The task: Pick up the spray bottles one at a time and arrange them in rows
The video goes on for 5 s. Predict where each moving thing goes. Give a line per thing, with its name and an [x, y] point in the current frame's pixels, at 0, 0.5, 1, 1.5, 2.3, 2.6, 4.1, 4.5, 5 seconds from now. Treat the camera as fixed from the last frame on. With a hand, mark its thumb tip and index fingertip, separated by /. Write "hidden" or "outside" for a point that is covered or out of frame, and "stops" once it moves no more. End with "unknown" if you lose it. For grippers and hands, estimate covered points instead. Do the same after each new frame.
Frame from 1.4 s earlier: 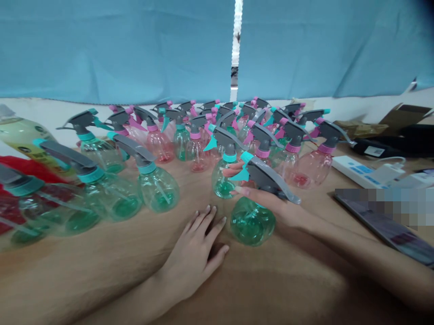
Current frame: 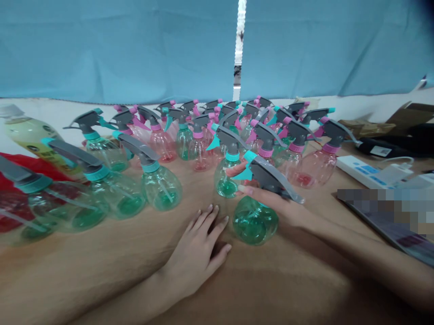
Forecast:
green spray bottle with teal trigger: [259, 207] [260, 206] [264, 209] [261, 209] [236, 206] [198, 187] [194, 171] stops
green spray bottle with teal trigger: [229, 167] [229, 167] [229, 167] [229, 167] [229, 167] [229, 167] [228, 169] [233, 178] [276, 223]
left hand: [227, 246]/[228, 220] [227, 245]/[228, 220] [227, 245]/[228, 220] [227, 244]/[227, 220] [200, 249]/[202, 227] [186, 249]/[188, 229] [189, 242]/[194, 225] [212, 235]/[206, 206] [287, 258]/[270, 207]
right hand: [244, 192]/[238, 186] [243, 189]/[233, 182] [244, 187]/[245, 193] [243, 188]/[236, 173] [229, 223]/[238, 201] [187, 197]/[202, 171] [219, 171]/[237, 150] [221, 186]/[238, 167] [275, 237]/[268, 192]

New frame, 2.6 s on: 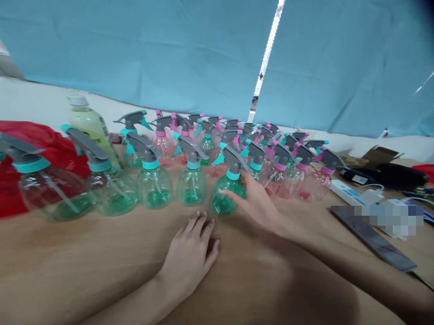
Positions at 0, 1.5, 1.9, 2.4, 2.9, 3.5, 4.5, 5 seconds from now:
green spray bottle with teal trigger: [229, 185] [223, 172] stops
green spray bottle with teal trigger: [254, 169] [250, 174] [256, 182] [297, 218] [318, 223] [296, 202] [292, 202] [298, 200]
left hand: [214, 238]/[212, 222] [216, 233]/[219, 218] [237, 227]/[233, 203] [303, 249]/[289, 206] [321, 263]/[305, 213] [259, 240]/[258, 209] [260, 240]/[261, 214] [259, 240]/[258, 215]
right hand: [224, 191]/[233, 172] [245, 175]/[258, 160] [248, 186]/[259, 174] [304, 221]/[292, 192] [318, 209]/[297, 191] [283, 185]/[272, 176] [280, 188]/[274, 188] [288, 178]/[292, 191]

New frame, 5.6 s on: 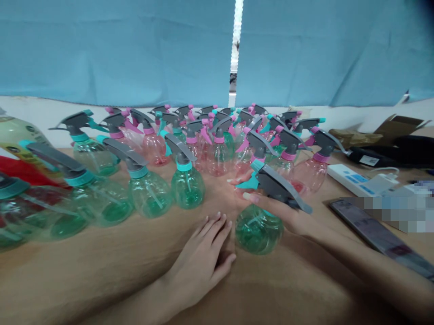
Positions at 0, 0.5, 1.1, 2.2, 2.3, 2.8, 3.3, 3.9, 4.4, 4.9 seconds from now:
green spray bottle with teal trigger: [262, 217] [262, 216] [263, 216] [263, 216] [263, 216] [267, 217] [265, 216] [266, 218] [259, 228] [257, 230]
left hand: [232, 256]/[232, 224] [233, 255]/[233, 226] [232, 255]/[233, 227] [232, 255]/[232, 227] [232, 256]/[232, 227] [233, 256]/[233, 227] [232, 255]/[232, 227] [232, 255]/[232, 226] [253, 270]/[240, 213] [256, 271]/[248, 216]
right hand: [247, 196]/[237, 183] [247, 199]/[240, 193] [246, 199]/[244, 195] [246, 199]/[244, 194] [246, 199]/[243, 190] [251, 185]/[274, 204] [247, 198]/[245, 195] [249, 207]/[243, 187] [241, 225]/[231, 193] [237, 222]/[229, 197]

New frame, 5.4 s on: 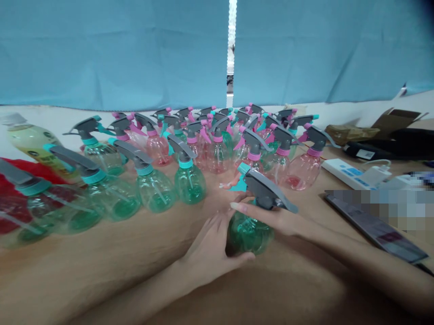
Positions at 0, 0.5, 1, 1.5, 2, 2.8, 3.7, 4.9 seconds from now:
left hand: [254, 256]/[245, 205] [253, 256]/[241, 206] [254, 256]/[244, 206] [253, 255]/[245, 210] [253, 258]/[242, 207] [253, 256]/[243, 208] [253, 257]/[244, 214] [252, 256]/[244, 211]
right hand: [233, 207]/[226, 191] [236, 201]/[243, 205] [234, 208]/[227, 189] [233, 211]/[226, 181] [236, 207]/[233, 199] [232, 204]/[235, 202] [233, 216]/[223, 188] [233, 212]/[225, 186]

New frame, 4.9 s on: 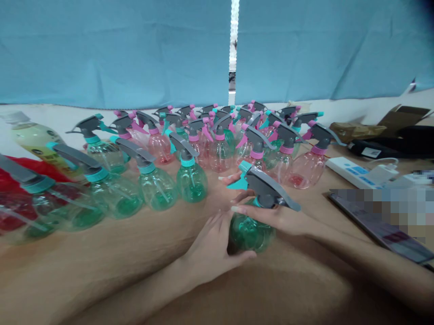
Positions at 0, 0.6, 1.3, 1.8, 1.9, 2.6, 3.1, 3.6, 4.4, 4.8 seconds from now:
green spray bottle with teal trigger: [254, 217] [255, 217] [255, 216] [255, 217] [255, 216] [227, 194] [219, 174] [220, 170] stops
pink spray bottle with pink trigger: [252, 162] [252, 162] [252, 162] [252, 162] [252, 162] [252, 162] [252, 162] [252, 162] [250, 166] [257, 172]
left hand: [255, 255]/[247, 209] [255, 255]/[245, 212] [254, 255]/[243, 210] [253, 254]/[243, 212] [252, 253]/[243, 211] [209, 249]/[210, 224] [209, 250]/[211, 228] [209, 250]/[211, 228] [252, 239]/[254, 217] [260, 232]/[265, 217]
right hand: [236, 210]/[228, 185] [232, 206]/[235, 196] [234, 206]/[228, 183] [241, 217]/[241, 185] [247, 227]/[252, 192] [228, 199]/[235, 183] [220, 176]/[226, 163] [221, 175]/[227, 158] [249, 162]/[257, 153] [252, 169]/[262, 169]

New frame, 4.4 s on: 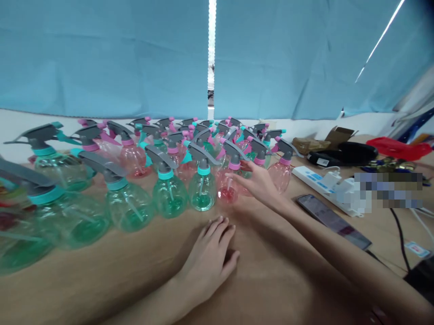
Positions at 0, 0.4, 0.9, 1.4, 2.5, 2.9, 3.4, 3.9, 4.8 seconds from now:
pink spray bottle with pink trigger: [231, 178] [237, 183] [250, 215] [257, 234] [244, 225] [241, 222] [233, 216] stops
left hand: [236, 252]/[236, 229] [242, 244]/[247, 228] [249, 243]/[233, 203] [264, 259]/[246, 210] [214, 259]/[211, 226] [215, 261]/[213, 229] stops
right hand: [229, 175]/[236, 165] [232, 181]/[242, 181] [245, 217]/[250, 204] [246, 227]/[241, 193] [230, 203]/[239, 210] [229, 197]/[236, 205] [222, 196]/[226, 202] [216, 204]/[211, 179] [215, 210]/[210, 194]

